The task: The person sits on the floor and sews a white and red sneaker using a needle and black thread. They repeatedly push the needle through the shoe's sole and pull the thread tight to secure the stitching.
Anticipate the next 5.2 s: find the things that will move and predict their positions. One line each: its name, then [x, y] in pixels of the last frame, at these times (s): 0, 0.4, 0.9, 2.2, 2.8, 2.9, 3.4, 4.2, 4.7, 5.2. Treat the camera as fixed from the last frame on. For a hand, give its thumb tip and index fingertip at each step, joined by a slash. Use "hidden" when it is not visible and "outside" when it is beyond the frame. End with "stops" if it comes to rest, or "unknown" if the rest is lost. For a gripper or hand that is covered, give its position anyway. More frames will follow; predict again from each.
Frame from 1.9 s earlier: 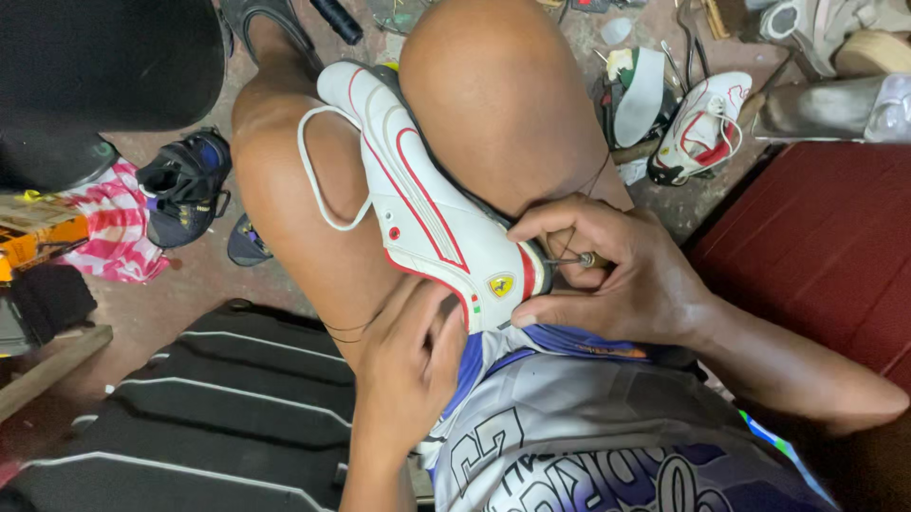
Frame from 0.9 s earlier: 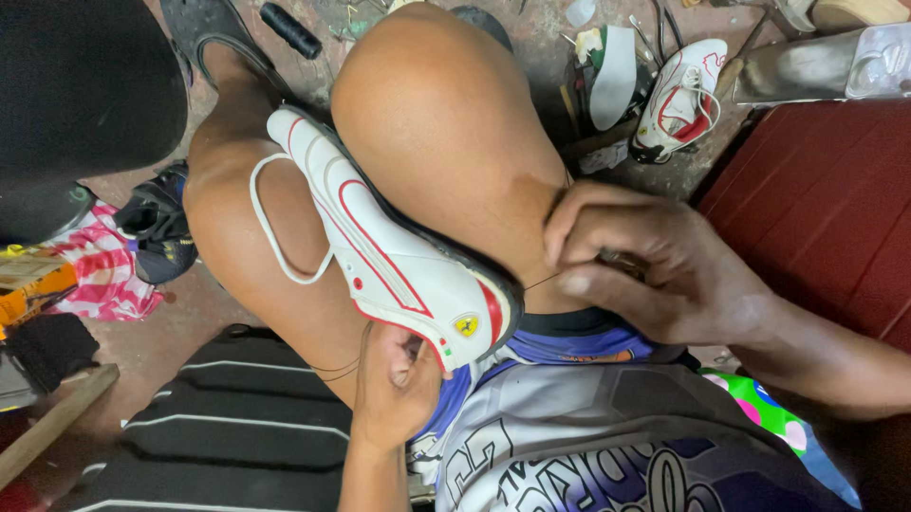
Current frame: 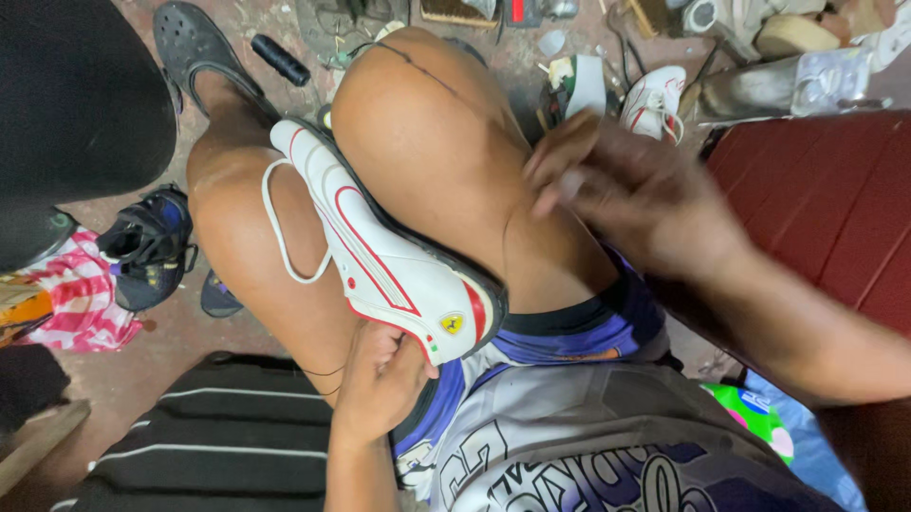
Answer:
white and red sneaker: [384, 253] [367, 254] [383, 265] [366, 251] [348, 249] [354, 249] [356, 239] [367, 237] [363, 235] [372, 239]
stitching awl needle: hidden hidden hidden hidden [449, 402] [444, 410] [459, 356] [495, 302] [523, 286] [553, 270]
black thread: [507, 235] [520, 249] [515, 207] [519, 229] stops
left hand: [427, 337]/[444, 337] [431, 342]/[445, 318] [426, 322]/[442, 312] [394, 362]/[378, 283] [375, 395]/[358, 300] [380, 395]/[364, 301] [413, 364]/[398, 311] [506, 340]/[468, 321] [500, 335]/[468, 317] [468, 357]/[440, 331]
right hand: [561, 186]/[549, 189] [676, 119]/[683, 106] [613, 237]/[615, 230] [629, 254]/[606, 225] [529, 402]/[461, 386] [492, 404]/[441, 398] [525, 358]/[471, 342] [535, 304]/[495, 295] [498, 304]/[506, 300] [526, 288]/[512, 283]

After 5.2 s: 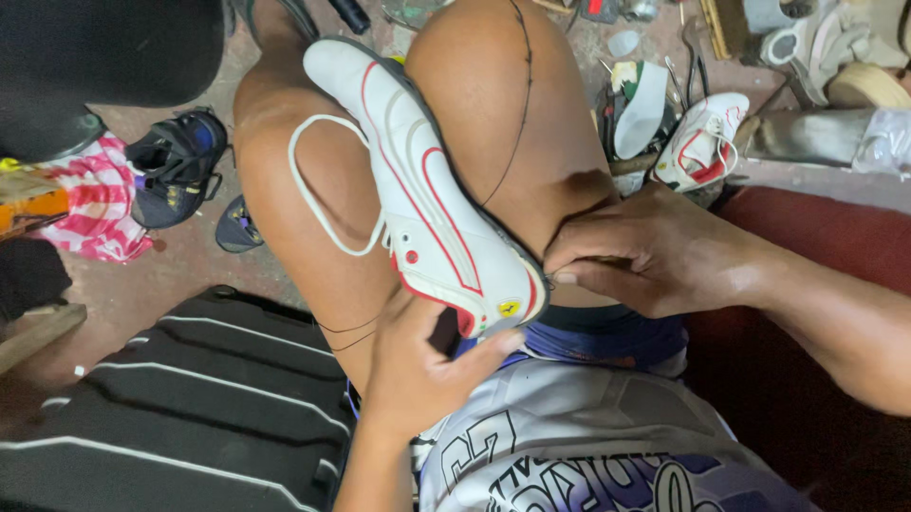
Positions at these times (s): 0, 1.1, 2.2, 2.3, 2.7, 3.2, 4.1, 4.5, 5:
white and red sneaker: [427, 199] [446, 214] [449, 199] [449, 199] [443, 203] [453, 196] [453, 198] [440, 202] [448, 194]
stitching awl needle: [605, 262] [573, 274] [552, 287] [551, 288] hidden hidden [564, 265] [549, 285] [550, 277]
black thread: [522, 125] [539, 129] [509, 137] [510, 138] [506, 140] [509, 138] [510, 135] [505, 133] [502, 129]
left hand: [508, 333]/[480, 304] [425, 307]/[446, 331] [455, 311]/[470, 311] [455, 312]/[470, 312] [464, 314]/[479, 292] [448, 319]/[467, 308] [468, 307]/[487, 292] [467, 306]/[481, 295] [461, 304]/[480, 288]
right hand: [573, 275]/[560, 268] [589, 281]/[561, 270] [592, 296]/[550, 274] [591, 294]/[549, 272] [588, 299]/[553, 281] [582, 302]/[566, 280] [562, 294]/[616, 262] [582, 283]/[569, 285] [569, 300]/[578, 267]

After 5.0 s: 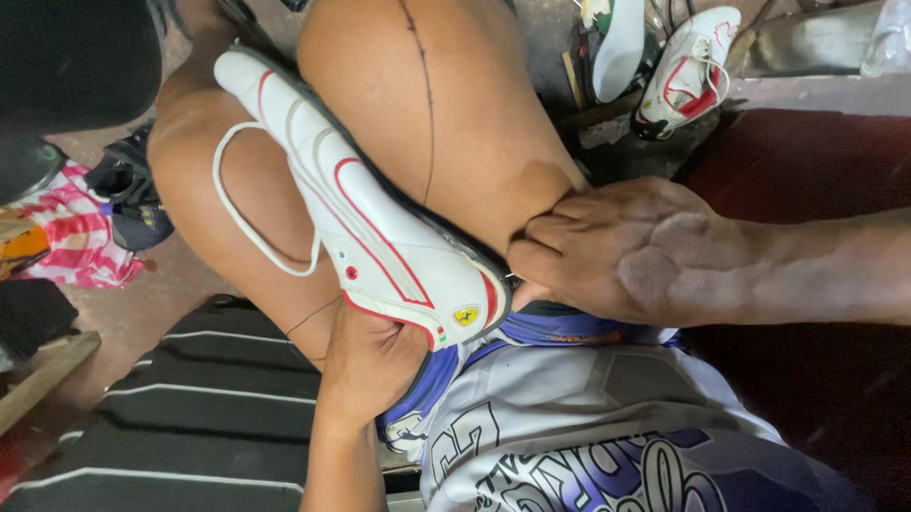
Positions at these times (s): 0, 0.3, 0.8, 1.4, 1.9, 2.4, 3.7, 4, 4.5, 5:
stitching awl needle: [512, 276] [529, 266] [532, 272] [535, 278] [522, 292] [580, 260] stops
black thread: [431, 121] [422, 123] [408, 128] [421, 131] [418, 134] [418, 143] [422, 148] stops
left hand: [426, 310]/[445, 291] [422, 316]/[442, 291] [346, 346]/[337, 329] [424, 316]/[416, 283] [429, 317]/[426, 286] [514, 322]/[500, 291] [491, 304]/[482, 285] [509, 308]/[494, 284] [504, 307]/[489, 282] [503, 303]/[487, 281]
right hand: [534, 300]/[543, 261] [529, 306]/[578, 241] [563, 275]/[599, 237] [528, 323]/[536, 262] [516, 317]/[537, 266] [545, 306]/[546, 310] [544, 292]/[547, 284] [534, 290]/[545, 285] [526, 280]/[541, 280] [525, 283]/[540, 281]

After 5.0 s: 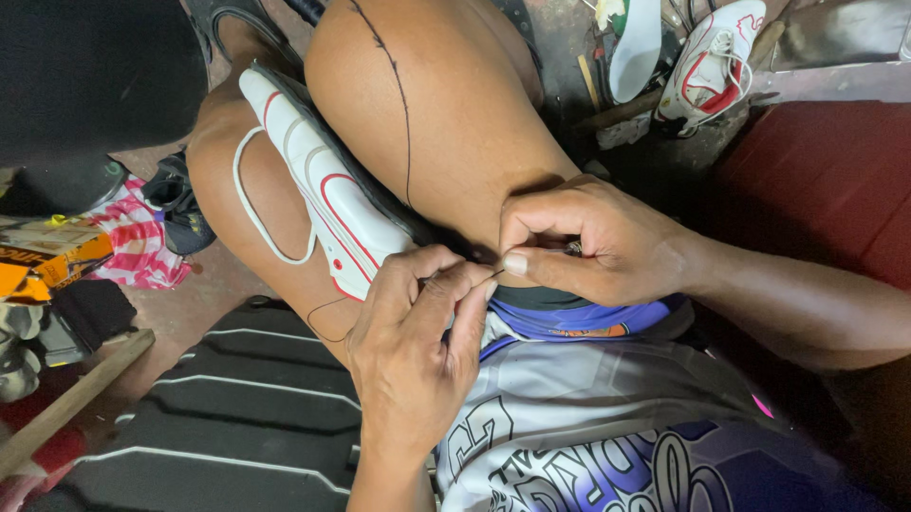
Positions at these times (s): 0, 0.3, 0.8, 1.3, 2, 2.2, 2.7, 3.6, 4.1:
white and red sneaker: [353, 208] [353, 208] [353, 208] [353, 208] [372, 241] [365, 239] [361, 234] [351, 216] [354, 220]
stitching awl needle: [569, 247] [573, 247] [563, 268] [549, 277] [526, 321] [528, 367] [563, 314] outside hidden
black thread: [408, 149] [412, 149] [412, 150] [413, 150] [453, 153] [444, 150] [423, 156] [510, 188] [512, 193]
left hand: [489, 287]/[471, 265] [477, 286]/[468, 269] [474, 285]/[466, 269] [457, 298]/[452, 289] [312, 384]/[297, 334] [325, 388]/[304, 330] [400, 339]/[381, 294] [508, 340]/[404, 238] [511, 325]/[389, 220]
right hand: [512, 268]/[528, 267] [517, 272]/[521, 263] [510, 283]/[507, 273] [509, 282]/[511, 271] [501, 329]/[462, 295] [492, 330]/[466, 303] [531, 340]/[531, 334] [678, 1]/outside [563, 292]/[515, 240]

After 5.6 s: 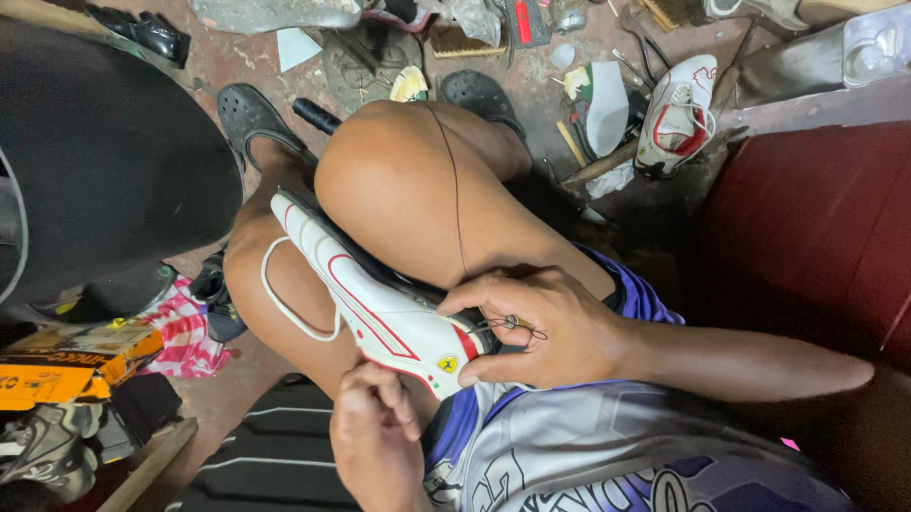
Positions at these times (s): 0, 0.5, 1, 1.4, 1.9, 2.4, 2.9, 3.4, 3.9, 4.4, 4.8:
white and red sneaker: [387, 306] [387, 303] [376, 297] [380, 301] [383, 316] [384, 302] [390, 293] [395, 293] [385, 306] [386, 282] [389, 274]
stitching awl needle: [505, 323] [495, 328] [487, 324] [495, 317] [518, 329] [498, 322] [516, 254] [476, 277] [564, 197] [463, 403] [473, 388]
black thread: [458, 220] [450, 213] [450, 219] [435, 238] [453, 228] [474, 209] [461, 198] [460, 204] [509, 275] [474, 214] [474, 214]
left hand: [351, 393]/[385, 375] [397, 385]/[390, 401] [382, 375]/[366, 410] [302, 422]/[309, 423] [433, 361]/[441, 359] [425, 370]/[425, 376] [452, 358]/[466, 345] [455, 357]/[465, 344] [433, 377]/[412, 328] [427, 413]/[404, 327] [442, 400]/[409, 324]
right hand: [472, 387]/[449, 313] [461, 389]/[436, 310] [458, 382]/[433, 306] [473, 381]/[447, 301] [505, 419]/[447, 278] [499, 376]/[490, 312] [498, 284]/[510, 313] [442, 302]/[474, 312] [568, 229]/[547, 239] [517, 398]/[478, 385] [529, 388]/[486, 372]

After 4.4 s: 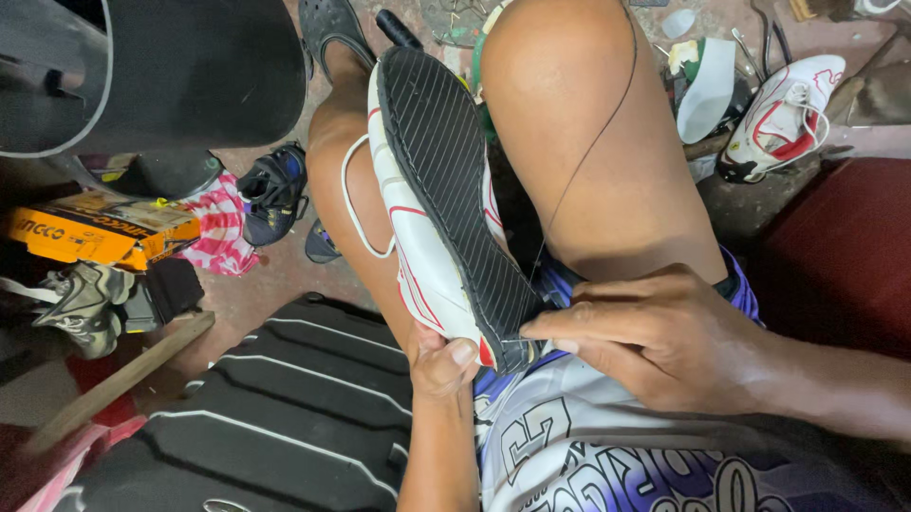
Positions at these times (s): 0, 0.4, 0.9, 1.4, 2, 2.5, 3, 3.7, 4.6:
white and red sneaker: [448, 213] [451, 207] [456, 207] [445, 220] [441, 200] [435, 191] [472, 180] [518, 175] [484, 212]
stitching awl needle: [518, 338] [527, 329] [537, 320] [558, 292] [550, 279] [596, 257] [647, 233] [691, 230] [661, 249]
black thread: [587, 154] [587, 154] [587, 154] [587, 154] [587, 154] [587, 154] [413, 308] [384, 299] [371, 278]
left hand: [465, 349]/[454, 264] [481, 340]/[458, 263] [490, 337]/[467, 269] [564, 347]/[532, 324] [562, 326]/[533, 302] [553, 310]/[527, 289] [359, 331]/[359, 332] [368, 342]/[348, 340] [420, 338]/[446, 355]
right hand: [575, 344]/[537, 325] [585, 339]/[543, 316] [601, 321]/[547, 306] [614, 304]/[567, 280] [589, 287]/[558, 268] [557, 280]/[567, 272] [598, 260]/[597, 253] [654, 258]/[643, 251] [637, 271]/[616, 265]

